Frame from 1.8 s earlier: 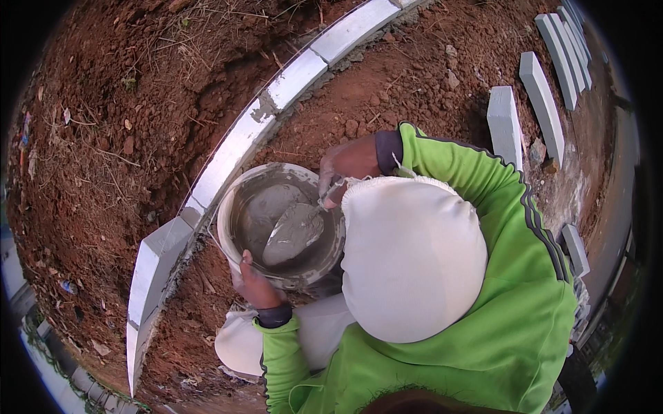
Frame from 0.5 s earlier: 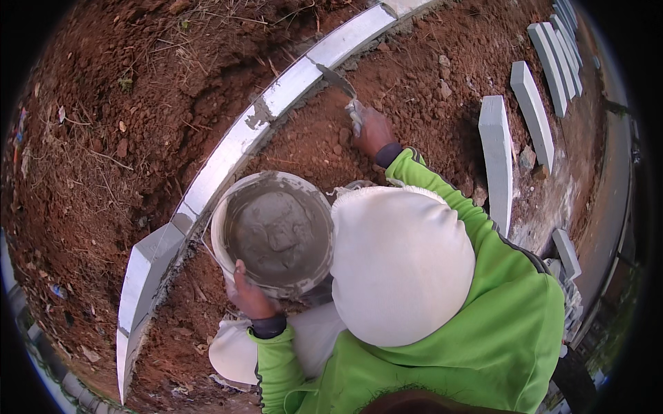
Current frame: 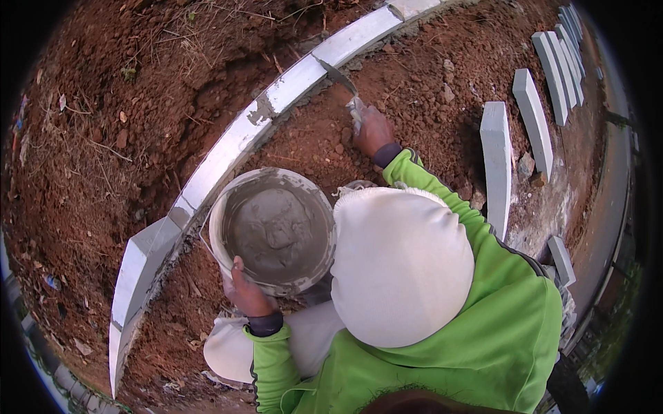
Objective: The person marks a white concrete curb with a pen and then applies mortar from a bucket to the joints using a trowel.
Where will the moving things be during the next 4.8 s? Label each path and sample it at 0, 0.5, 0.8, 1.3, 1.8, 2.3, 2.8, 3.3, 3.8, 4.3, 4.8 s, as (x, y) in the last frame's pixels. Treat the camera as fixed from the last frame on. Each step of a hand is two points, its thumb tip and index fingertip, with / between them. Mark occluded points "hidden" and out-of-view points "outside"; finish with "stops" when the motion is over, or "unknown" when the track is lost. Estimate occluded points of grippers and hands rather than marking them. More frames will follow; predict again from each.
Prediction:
metal mortar trowel: (342, 80) (340, 76) (339, 75) (340, 77) (342, 76) (284, 211) (314, 196) (346, 74) stops
left hand: (236, 261)/(237, 252) (237, 262)/(236, 254) (238, 261)/(236, 252) (238, 262)/(237, 254) (239, 258)/(242, 252) (244, 250)/(246, 242) (239, 252)/(242, 244) stops
right hand: (359, 124)/(359, 102) (355, 122)/(356, 99) (354, 125)/(357, 98) (355, 125)/(357, 99) (360, 123)/(362, 100) (331, 190)/(332, 180) (359, 176)/(364, 182) (365, 111)/(365, 96) stops

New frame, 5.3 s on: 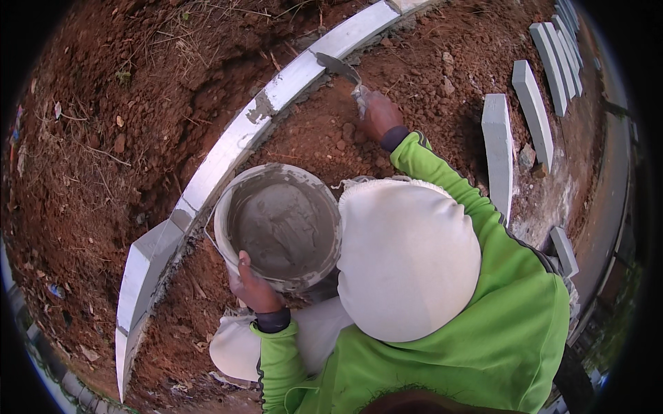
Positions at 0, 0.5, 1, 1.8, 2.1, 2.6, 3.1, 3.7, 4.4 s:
metal mortar trowel: (341, 67) (343, 64) (338, 62) (355, 68) (350, 52) (356, 59) (346, 69) stops
right hand: (363, 111)/(365, 90) (367, 104)/(365, 90) (362, 97)/(360, 82) (397, 72)/(391, 62) (387, 45)/(382, 41) (379, 74)/(384, 70) (368, 83)/(371, 80) (369, 81)/(371, 81) (366, 84)/(368, 87)

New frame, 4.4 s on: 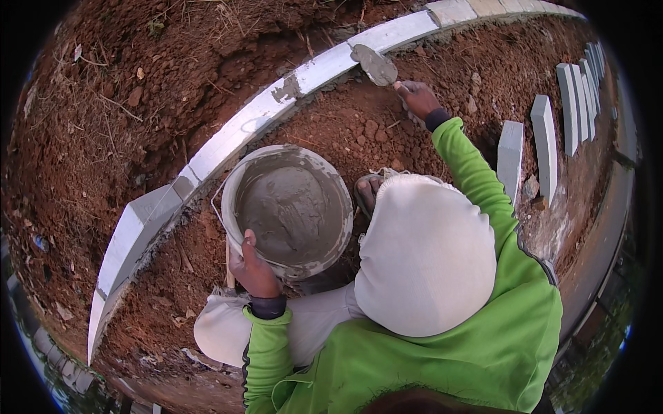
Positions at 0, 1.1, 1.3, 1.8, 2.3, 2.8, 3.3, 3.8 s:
metal mortar trowel: (377, 67) (319, 96) (314, 98) (298, 99) (309, 90) (309, 94) (321, 81) (316, 87)
right hand: (395, 86)/(396, 89) (343, 137)/(341, 120) (341, 139)/(337, 122) (328, 140)/(322, 120) (334, 131)/(330, 112) (332, 110)/(334, 115) (339, 103)/(346, 101) (338, 105)/(344, 102)

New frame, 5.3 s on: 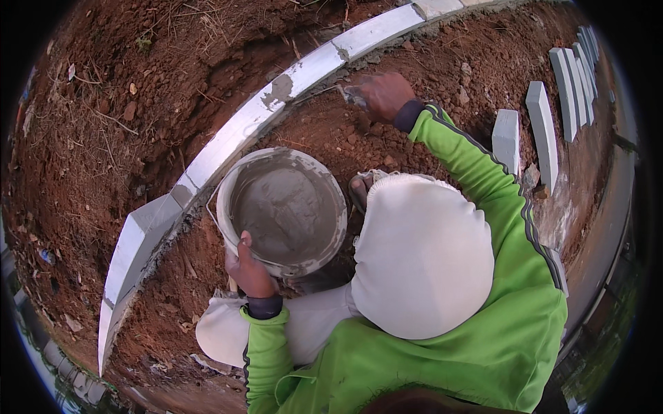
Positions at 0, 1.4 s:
metal mortar trowel: (319, 92) (422, 40)
right hand: (365, 99)/(361, 94) (433, 47)/(424, 49)

